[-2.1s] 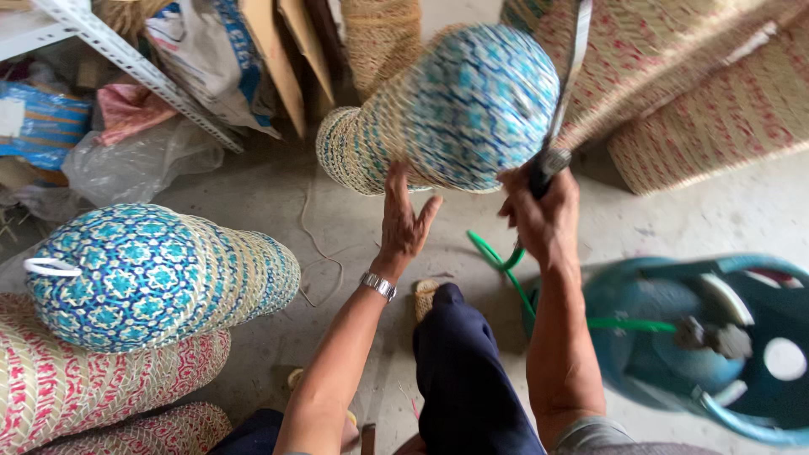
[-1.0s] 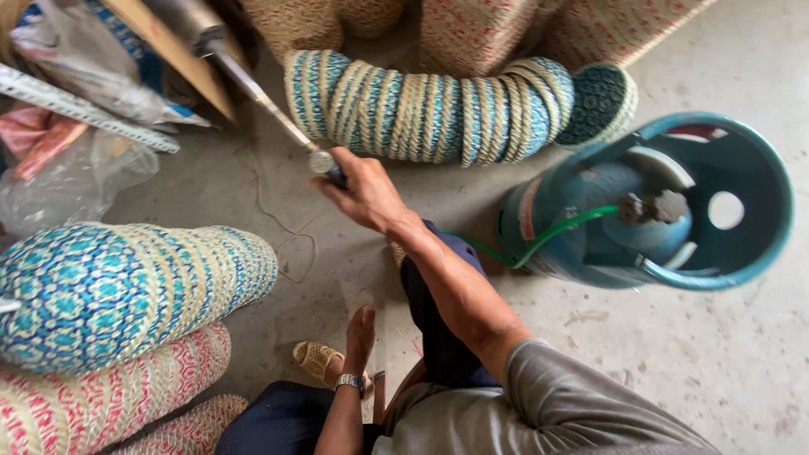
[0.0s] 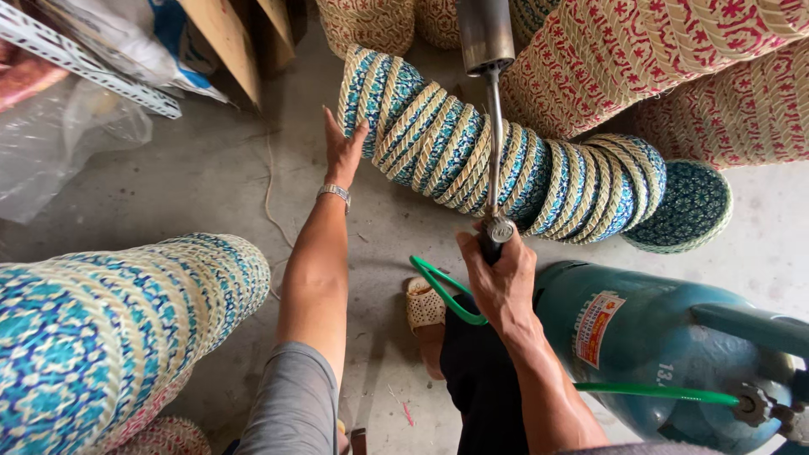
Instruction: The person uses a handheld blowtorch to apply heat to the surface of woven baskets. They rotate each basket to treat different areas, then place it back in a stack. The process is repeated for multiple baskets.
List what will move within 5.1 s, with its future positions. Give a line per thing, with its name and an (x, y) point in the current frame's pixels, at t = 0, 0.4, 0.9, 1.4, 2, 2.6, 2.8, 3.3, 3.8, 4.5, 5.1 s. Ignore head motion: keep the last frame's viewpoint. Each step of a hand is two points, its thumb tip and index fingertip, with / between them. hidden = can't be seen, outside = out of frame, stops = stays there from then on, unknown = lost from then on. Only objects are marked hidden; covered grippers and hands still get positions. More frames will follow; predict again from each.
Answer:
gas blowtorch: (496, 126) (479, 131) (432, 163) (418, 181) (452, 217) outside outside outside outside outside outside
stack of nested blue woven baskets: (506, 167) (499, 170) (489, 206) (492, 222) (549, 253) stops
blue woven dome basket with loop: (358, 95) (343, 131) (349, 292) (349, 307) (346, 427) outside outside outside outside outside outside
green gas hose: (449, 297) (442, 295) (452, 349) (455, 383) (486, 424) outside outside outside outside outside outside
left hand: (367, 121)/(325, 106) (357, 152)/(355, 162) (342, 280)/(348, 273) (362, 284)/(361, 278) (348, 401)/(328, 398) outside outside outside outside outside outside
right hand: (466, 235)/(478, 231) (457, 240)/(472, 232) (436, 266)/(457, 265) (428, 287)/(449, 284) (460, 321)/(476, 312) outside outside outside outside outside outside

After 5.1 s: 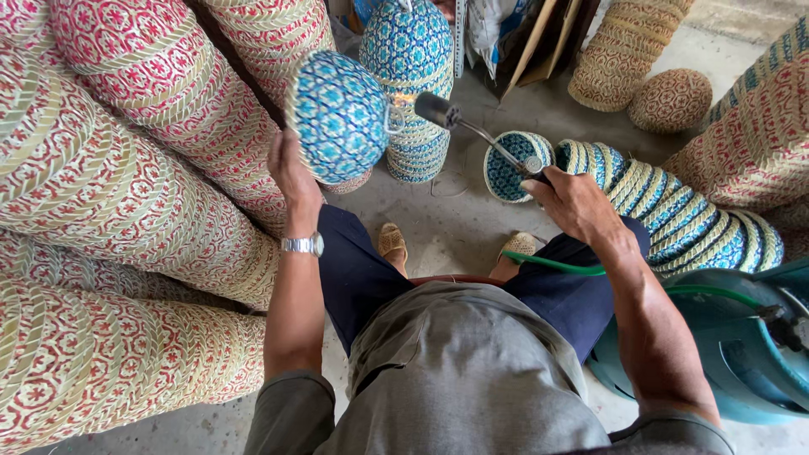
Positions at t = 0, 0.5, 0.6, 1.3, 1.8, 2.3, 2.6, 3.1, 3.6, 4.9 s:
gas blowtorch: (488, 139) (447, 159) (455, 166) (488, 155) (477, 115) (479, 86) (425, 85) (506, 53) (475, 100) (439, 157)
blue woven dome basket with loop: (336, 118) (324, 112) (325, 108) (336, 103) (311, 93) (324, 97) (370, 111) (438, 133) (451, 205) (338, 122)
green gas hose: (556, 265) (546, 262) (547, 263) (561, 266) (566, 255) (562, 253) (528, 244) (516, 235) (533, 246) (509, 254)
left hand: (290, 136)/(303, 143) (288, 139)/(298, 123) (283, 139)/(294, 122) (281, 128)/(290, 119) (335, 142)/(336, 134) (346, 176)/(352, 166) (384, 186)/(387, 178) (467, 210)/(465, 181) (399, 183)/(388, 194) (352, 184)/(328, 172)
right hand: (522, 187)/(542, 192) (502, 197)/(523, 198) (506, 201)/(527, 200) (530, 190)/(542, 198) (524, 158)/(549, 161) (519, 138)/(547, 143) (473, 138)/(496, 139) (503, 140)/(519, 143) (504, 168)/(523, 160) (477, 209)/(487, 198)

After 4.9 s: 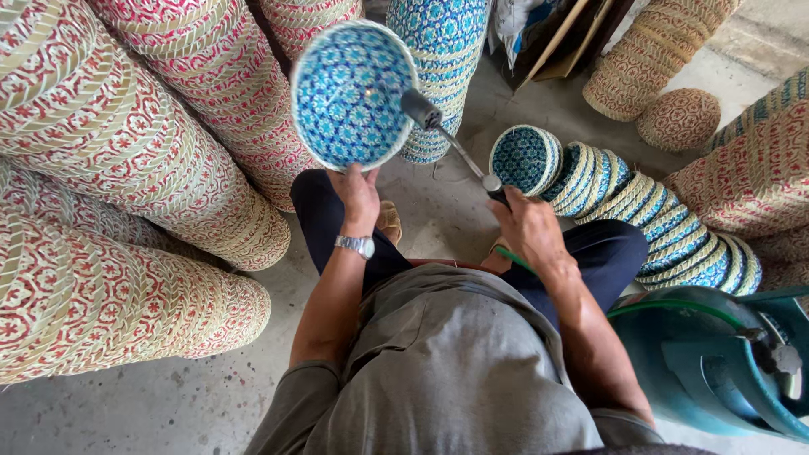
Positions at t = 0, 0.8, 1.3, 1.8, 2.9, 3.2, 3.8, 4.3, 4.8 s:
gas blowtorch: (458, 148) (481, 134) (466, 121) (469, 125) (513, 150) (499, 156) (524, 77) (543, 77) (514, 157)
blue woven dome basket with loop: (354, 96) (362, 108) (408, 117) (423, 123) (365, 107) (359, 78) (450, 148) (453, 139) (383, 102)
green gas hose: (514, 258) (535, 265) (536, 262) (529, 271) (567, 286) (563, 280) (517, 242) (529, 246) (549, 265)
left hand: (360, 163)/(336, 147) (367, 170)/(351, 157) (386, 168)/(381, 155) (387, 166)/(383, 156) (316, 90)/(320, 93) (350, 140)/(356, 139) (413, 189)/(409, 175) (453, 200)/(439, 196) (326, 121)/(345, 108)
right hand: (489, 207)/(500, 198) (510, 194)/(527, 195) (505, 180)/(522, 178) (498, 191)/(511, 190) (561, 206)/(565, 229) (550, 212)/(557, 233) (495, 156)/(524, 162) (536, 143)/(537, 162) (545, 206)/(550, 219)

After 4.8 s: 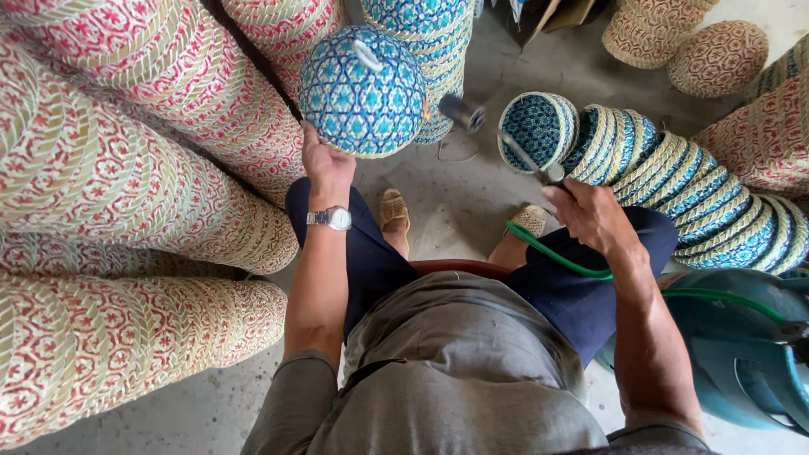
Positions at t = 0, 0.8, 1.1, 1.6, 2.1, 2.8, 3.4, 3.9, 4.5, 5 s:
gas blowtorch: (508, 142) (516, 108) (522, 97) (523, 104) (485, 145) (475, 105) (495, 87) (538, 65) (586, 50) (635, 35)
blue woven dome basket with loop: (362, 91) (368, 72) (364, 75) (359, 60) (346, 44) (382, 65) (361, 77) (393, 94) (400, 97) outside
green gas hose: (556, 258) (579, 248) (578, 247) (577, 249) (559, 256) (569, 250) (575, 247) (533, 251) (555, 248) (578, 246)
left hand: (304, 121)/(322, 104) (308, 76)/(318, 76) (291, 61)/(303, 64) (283, 73)/(306, 51) (289, 77)/(307, 50) (339, 98)/(350, 103) (291, 99)/(307, 103) (333, 111)/(344, 105) (344, 118)/(345, 104) (296, 20)/outside
right hand: (547, 193)/(554, 206) (566, 167)/(573, 184) (565, 160)/(573, 181) (568, 169)/(574, 190) (534, 194)/(539, 197) (534, 164)/(545, 171) (563, 146)/(575, 169) (591, 143)/(597, 151) (575, 96)/(572, 127) (628, 129)/(614, 158)

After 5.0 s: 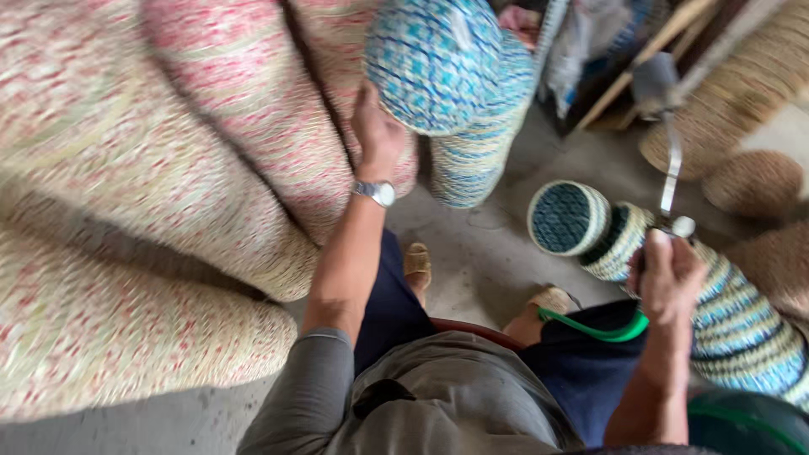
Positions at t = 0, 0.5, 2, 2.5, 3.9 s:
gas blowtorch: (673, 152) (631, 170) (618, 134) (643, 135) (602, 184)
blue woven dome basket with loop: (432, 63) (462, 44) (474, 82) stops
blue woven dome basket with loop: (564, 217) (564, 217) (564, 217) (562, 218) (471, 283)
green gas hose: (597, 332) (583, 327) (550, 304) (581, 289) (562, 330)
left hand: (365, 80)/(380, 65) (403, 65)/(412, 65) (478, 63)/(465, 47) (532, 223)/(536, 204) (499, 275)/(495, 281)
right hand: (657, 232)/(641, 256) (626, 241)/(613, 265) (617, 196)/(604, 222) (620, 198)/(620, 213) (583, 242)/(587, 256)

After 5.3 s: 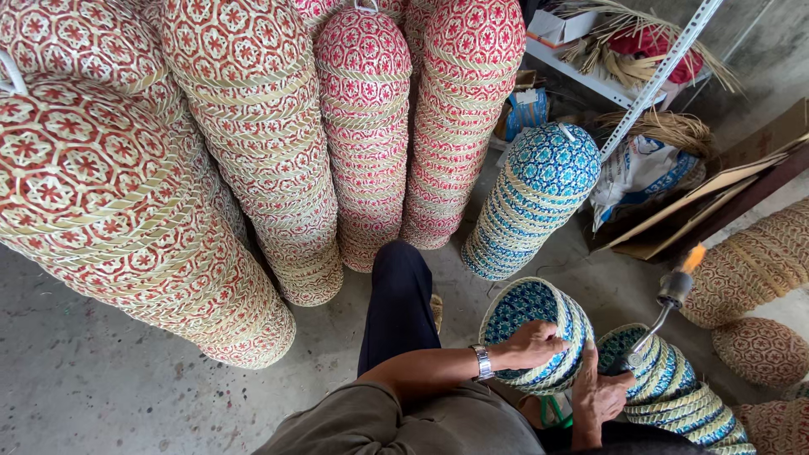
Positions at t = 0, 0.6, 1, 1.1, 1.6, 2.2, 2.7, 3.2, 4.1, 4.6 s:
gas blowtorch: (657, 324) (682, 316) (688, 273) (684, 271) (705, 283) (683, 268) (575, 263) (559, 266) (589, 240) (598, 245)
blue woven dome basket with loop: (531, 331) (530, 271) (506, 252) (514, 249) (497, 209) (477, 173) (465, 147) (459, 138) (480, 164) (508, 185)
blue woven dome basket with loop: (566, 348) (516, 360) stops
green gas hose: (551, 411) (567, 423) (590, 422) (594, 426) (586, 428) (577, 420) (580, 427) (575, 427) (605, 421) (605, 422)
left hand: (569, 344)/(543, 347) (529, 291)/(536, 275) (487, 241)/(485, 249) (490, 240)/(489, 243) (469, 185)/(463, 202) (422, 149)/(423, 175) (395, 130)/(408, 128) (380, 123)/(407, 116) (429, 118)/(414, 147) (466, 162)/(462, 184)
right hand: (588, 343)/(617, 376) (630, 347)/(628, 370) (655, 336)/(643, 355) (658, 339)/(647, 355) (677, 354)/(662, 373) (664, 346)/(651, 365) (604, 340)/(602, 356) (583, 331)/(584, 352) (618, 311)/(625, 337) (619, 309)/(628, 328)

